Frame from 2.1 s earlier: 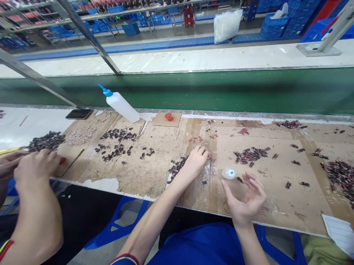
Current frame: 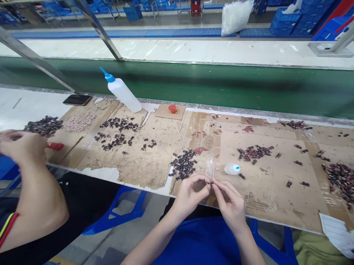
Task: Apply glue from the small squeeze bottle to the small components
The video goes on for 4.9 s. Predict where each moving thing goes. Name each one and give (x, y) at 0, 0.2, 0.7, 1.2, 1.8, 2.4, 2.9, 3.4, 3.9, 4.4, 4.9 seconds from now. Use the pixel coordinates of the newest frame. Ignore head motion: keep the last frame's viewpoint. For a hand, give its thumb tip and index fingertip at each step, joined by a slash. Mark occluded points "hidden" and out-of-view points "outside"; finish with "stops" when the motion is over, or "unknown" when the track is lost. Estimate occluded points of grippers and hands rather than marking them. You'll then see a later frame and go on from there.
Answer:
small glue squeeze bottle: (232, 169) (232, 169) (233, 168) (235, 179) (228, 177) (229, 178) (228, 177) (227, 178) (242, 172) (230, 171) (230, 171)
small black component: (211, 183) (234, 181) hidden hidden hidden hidden hidden hidden hidden hidden hidden
small red component: (212, 183) (235, 181) hidden hidden hidden hidden hidden hidden hidden hidden hidden
small black component: hidden hidden (202, 165) (205, 174) (206, 176) (206, 175) (206, 176) (206, 176) (205, 176) (205, 176) (208, 178)
small red component: hidden hidden hidden hidden hidden hidden hidden hidden hidden (218, 160) (214, 180)
left hand: (212, 185)/(212, 186) (212, 180)/(214, 172) (201, 167)/(205, 166) (201, 176)/(205, 174) (201, 176)/(206, 172) (201, 176)/(204, 175) (201, 176)/(205, 175) (201, 176)/(205, 175) (208, 164)/(211, 163) (215, 159)/(219, 163) (206, 178)/(210, 177)
right hand: (214, 188)/(208, 183) (236, 186)/(236, 180) (228, 171)/(231, 163) (229, 178)/(229, 175) (224, 173)/(223, 178) (226, 173)/(224, 177) (224, 173)/(223, 177) (223, 173)/(221, 177) (235, 176)/(247, 175) (227, 181)/(249, 180) (216, 184)/(213, 182)

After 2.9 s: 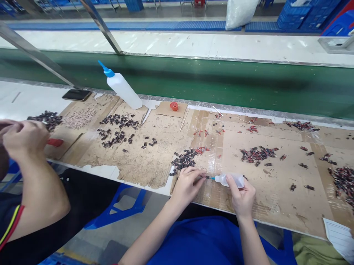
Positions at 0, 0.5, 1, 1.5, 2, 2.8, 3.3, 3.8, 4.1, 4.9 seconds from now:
small glue squeeze bottle: (230, 180) (229, 180) (246, 175) (233, 173) stops
small black component: (207, 177) (208, 177) (207, 177) (207, 177) (210, 179) (210, 182) (210, 185) (212, 188) (233, 186) (262, 176)
small red component: hidden hidden hidden (220, 161) (215, 182) (212, 183) (212, 185) (213, 189) (234, 187) hidden
left hand: (203, 177)/(206, 176) (203, 177)/(206, 176) (210, 165)/(213, 164) (218, 160)/(221, 164) (208, 180)/(212, 178) (206, 182)/(210, 184) (208, 186)/(212, 186) (209, 190)/(212, 191) (213, 186)/(217, 177) (200, 176)/(205, 176)
right hand: (227, 176)/(225, 179) (226, 176)/(223, 179) (238, 178)/(250, 177) (229, 183)/(253, 183) (218, 187)/(214, 183) (212, 187)/(211, 184) (212, 188)/(210, 187) (214, 194)/(212, 192) (237, 192)/(236, 188) (229, 180)/(233, 175)

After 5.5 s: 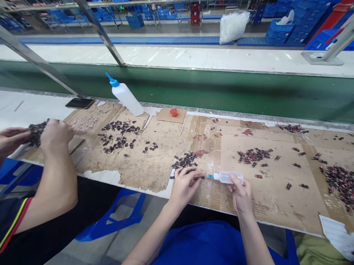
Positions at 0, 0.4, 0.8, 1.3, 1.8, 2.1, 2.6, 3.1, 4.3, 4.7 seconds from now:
small glue squeeze bottle: (229, 177) (225, 179) (223, 179) (224, 179) (224, 179) (229, 170) (228, 173) stops
small black component: (202, 177) (203, 177) (202, 177) (202, 177) (202, 177) (202, 177) (202, 176) (208, 184) (207, 184) (209, 188)
left hand: (197, 178)/(201, 176) (198, 178)/(201, 177) (198, 178)/(201, 176) (198, 178)/(201, 176) (197, 177)/(202, 176) (200, 171)/(202, 165) (205, 152)/(209, 154) (206, 184)/(211, 182) (203, 184)/(205, 183) (207, 190)/(204, 183)
right hand: (229, 173)/(228, 182) (222, 176)/(218, 178) (221, 175)/(218, 178) (222, 175)/(219, 178) (222, 175)/(220, 178) (225, 175)/(232, 168) (219, 172)/(230, 168) (209, 188)/(209, 183) (209, 186)/(207, 187) (212, 190)/(210, 188)

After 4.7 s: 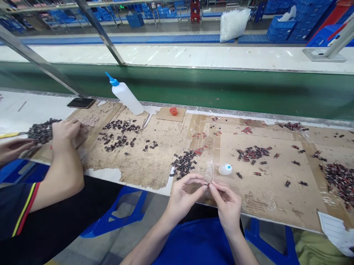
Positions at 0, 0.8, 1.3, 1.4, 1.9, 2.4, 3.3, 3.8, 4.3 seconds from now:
small glue squeeze bottle: (225, 169) (225, 169) (228, 174) (229, 179) (231, 179) (228, 179) (228, 179) (234, 179) (230, 170)
small black component: (209, 185) (242, 178) (253, 180) stops
small red component: (210, 184) (243, 178) hidden hidden hidden hidden hidden hidden hidden
small black component: hidden hidden (202, 166) (206, 173) stops
left hand: (206, 187)/(203, 180) (203, 177)/(206, 175) (200, 167)/(204, 167) (203, 173)/(207, 172) (203, 177)/(207, 170) (203, 176)/(205, 171) (202, 176)/(205, 171) (203, 177)/(205, 172) (203, 149)/(205, 149)
right hand: (211, 187)/(209, 185) (240, 181)/(239, 177) (219, 178)/(223, 173) (226, 183)/(226, 177) (228, 175)/(227, 181) (224, 175)/(222, 177) (225, 174)/(223, 178) (232, 174)/(232, 177) (221, 171)/(236, 171)

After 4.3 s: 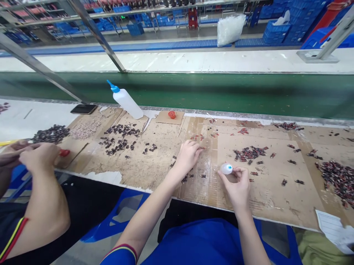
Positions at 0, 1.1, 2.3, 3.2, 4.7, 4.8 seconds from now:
small black component: (204, 176) (203, 175) (205, 187) (207, 187) hidden hidden
left hand: (200, 150)/(202, 150) (199, 174)/(204, 171) (207, 188)/(204, 189) (207, 191)/(208, 190) (188, 169)/(190, 169) (189, 169)/(192, 170)
right hand: (218, 171)/(233, 171) (211, 185)/(210, 183) (209, 186)/(209, 189) (209, 192)/(205, 188) (222, 175)/(230, 164) (220, 173)/(227, 166)

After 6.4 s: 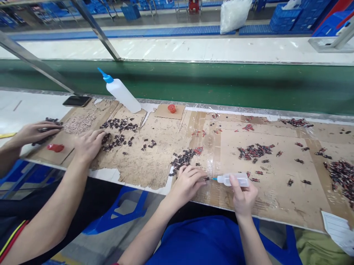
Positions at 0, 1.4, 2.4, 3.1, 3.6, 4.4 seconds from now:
small glue squeeze bottle: (233, 180) (229, 179) (224, 168) (220, 166) stops
left hand: (204, 180)/(208, 177) (202, 178)/(205, 177) (197, 167)/(201, 168) (199, 157)/(204, 161) (209, 181)/(212, 180) (203, 179)/(205, 180)
right hand: (230, 175)/(229, 182) (227, 174)/(226, 178) (217, 170)/(230, 162) (216, 183)/(221, 179) (214, 182)/(212, 182) (215, 184)/(214, 183)

